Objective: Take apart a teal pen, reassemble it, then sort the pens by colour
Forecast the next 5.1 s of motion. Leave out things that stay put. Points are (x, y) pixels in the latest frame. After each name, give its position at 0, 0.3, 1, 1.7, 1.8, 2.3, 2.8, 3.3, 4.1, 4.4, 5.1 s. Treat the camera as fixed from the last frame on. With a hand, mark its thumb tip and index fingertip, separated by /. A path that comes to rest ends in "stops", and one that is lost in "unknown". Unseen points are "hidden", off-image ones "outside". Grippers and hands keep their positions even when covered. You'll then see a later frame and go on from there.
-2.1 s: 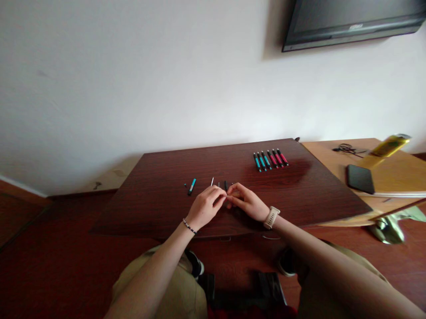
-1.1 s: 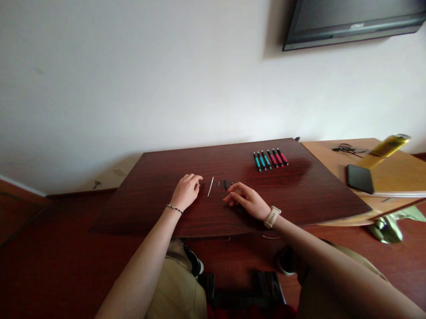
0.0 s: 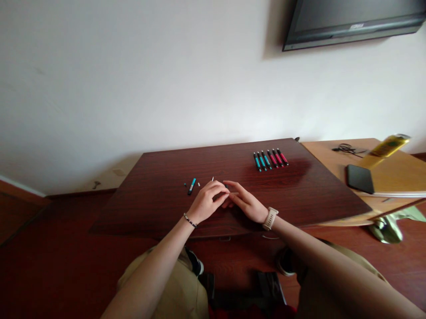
left hand: (227, 195)/(229, 196) (210, 184)/(211, 186) (202, 185)/(205, 185) (205, 185)/(206, 184) (205, 184)/(206, 182) (228, 207)/(228, 210) (227, 210)/(226, 212) (226, 209)/(226, 213) (226, 209)/(226, 213) (226, 209)/(227, 213) (224, 193)/(226, 187)
right hand: (230, 196)/(224, 184) (231, 196)/(227, 182) (234, 195)/(231, 181) (236, 191)/(232, 180) (236, 191)/(233, 189) (231, 209)/(233, 210) (232, 212)/(234, 214) (232, 211)/(233, 214) (232, 211)/(234, 214) (232, 211)/(234, 214) (239, 193)/(237, 184)

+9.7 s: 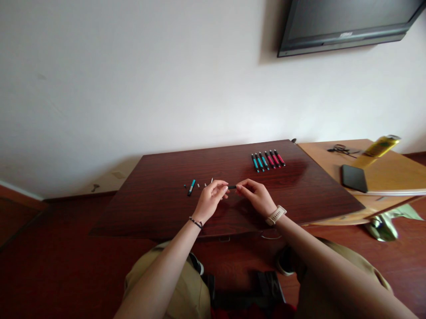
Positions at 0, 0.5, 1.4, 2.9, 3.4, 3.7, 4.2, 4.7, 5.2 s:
black pen grip section: (232, 187) (231, 188) (235, 193) (229, 191) (238, 180) stops
silver pen tip: (237, 186) (236, 187) (238, 190) (235, 186) hidden hidden hidden (240, 177) (240, 177)
small metal spring: hidden hidden (217, 184) (217, 184) (217, 184) hidden hidden hidden (235, 194)
left hand: (227, 189)/(228, 187) (227, 188)/(228, 189) (235, 198)/(234, 197) (233, 196)/(232, 200) (229, 196)/(229, 200) (226, 194)/(225, 197) (218, 191)/(218, 190) (218, 186)/(217, 188) (229, 196)/(229, 197)
right hand: (239, 187)/(238, 191) (238, 188)/(238, 191) (238, 186)/(242, 194) (234, 191)/(232, 191) (240, 184)/(238, 178) (239, 187)/(236, 177) (243, 190)/(240, 175) (250, 190)/(248, 181) (241, 197)/(239, 187)

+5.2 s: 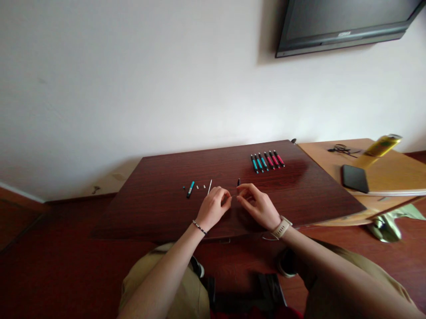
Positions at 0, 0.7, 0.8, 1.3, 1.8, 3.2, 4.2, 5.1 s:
white ink refill: (210, 187) (210, 187) (210, 187) (212, 189) (220, 184) (229, 192) (227, 186) (228, 184)
small metal spring: (234, 196) (234, 196) (236, 193) (242, 187) (243, 185) (236, 189) (235, 180) hidden
left hand: (228, 198)/(228, 200) (225, 197)/(225, 198) (218, 194)/(218, 194) (206, 194)/(206, 196) (213, 192)/(214, 195) (223, 196)/(224, 197) (220, 194)/(221, 196) (219, 192)/(221, 194)
right hand: (239, 199)/(238, 189) (238, 195)/(237, 196) (240, 193)/(239, 194) (245, 188)/(245, 190) (247, 185)/(247, 187) (240, 190)/(239, 189) (252, 174)/(251, 181) (248, 173)/(246, 175)

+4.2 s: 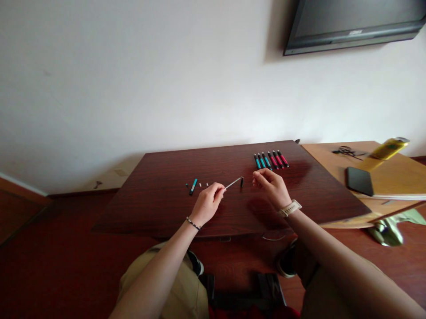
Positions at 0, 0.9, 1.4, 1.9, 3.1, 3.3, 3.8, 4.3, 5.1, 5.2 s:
white ink refill: (232, 183) (233, 182) (232, 184) (231, 189) (226, 188) (226, 189) stops
black pen grip section: (242, 183) (247, 175) (242, 178) (238, 184) (229, 184) stops
silver pen tip: (242, 178) hidden hidden hidden (232, 179) stops
left hand: (223, 191)/(224, 193) (222, 190)/(224, 192) (224, 190)/(226, 192) (229, 192)/(230, 194) (221, 190)/(223, 192) (224, 191)/(225, 191) (230, 191)/(226, 193) (196, 180)/(195, 181) (206, 180)/(207, 183) (206, 180)/(207, 183)
right hand: (257, 173)/(255, 180) (252, 171)/(250, 173) (248, 177)/(245, 176) (239, 187)/(235, 185) (240, 188)/(239, 184) (240, 188)/(238, 184) (242, 187)/(243, 188) (243, 187)/(242, 190) (252, 184)/(249, 177) (252, 184)/(250, 177)

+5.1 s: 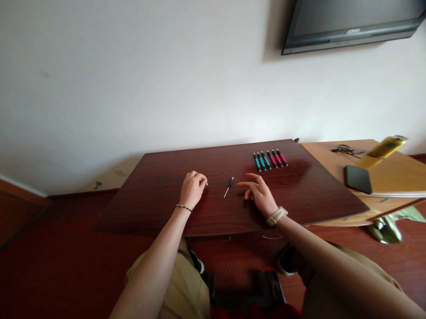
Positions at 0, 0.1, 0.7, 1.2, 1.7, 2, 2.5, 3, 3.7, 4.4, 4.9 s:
teal pen barrel: (193, 186) (193, 186) (193, 186) (193, 186) (193, 186) (195, 185) (198, 185) (224, 187) (229, 189) (221, 182) (219, 182)
small white click part: (207, 183) (208, 184) (217, 186) (226, 189) (231, 186) (235, 185) (240, 182) (237, 184) (237, 186) hidden hidden
left hand: (205, 179)/(207, 182) (205, 180)/(207, 183) (207, 184)/(208, 186) (229, 192)/(227, 195) (230, 194)/(228, 196) (204, 184)/(204, 189) (196, 189)/(193, 191) (218, 192)/(218, 195) (223, 192)/(223, 193) (219, 187)/(222, 187) (217, 188)/(220, 188)
right hand: (251, 183)/(248, 177) (251, 183)/(249, 177) (250, 184)/(246, 178) (232, 197)/(225, 190) (231, 199)/(226, 192) (238, 191)/(234, 185) (245, 183)/(242, 184) (240, 184)/(238, 184) (240, 187)/(235, 184) (243, 189)/(226, 179) (235, 186)/(229, 186)

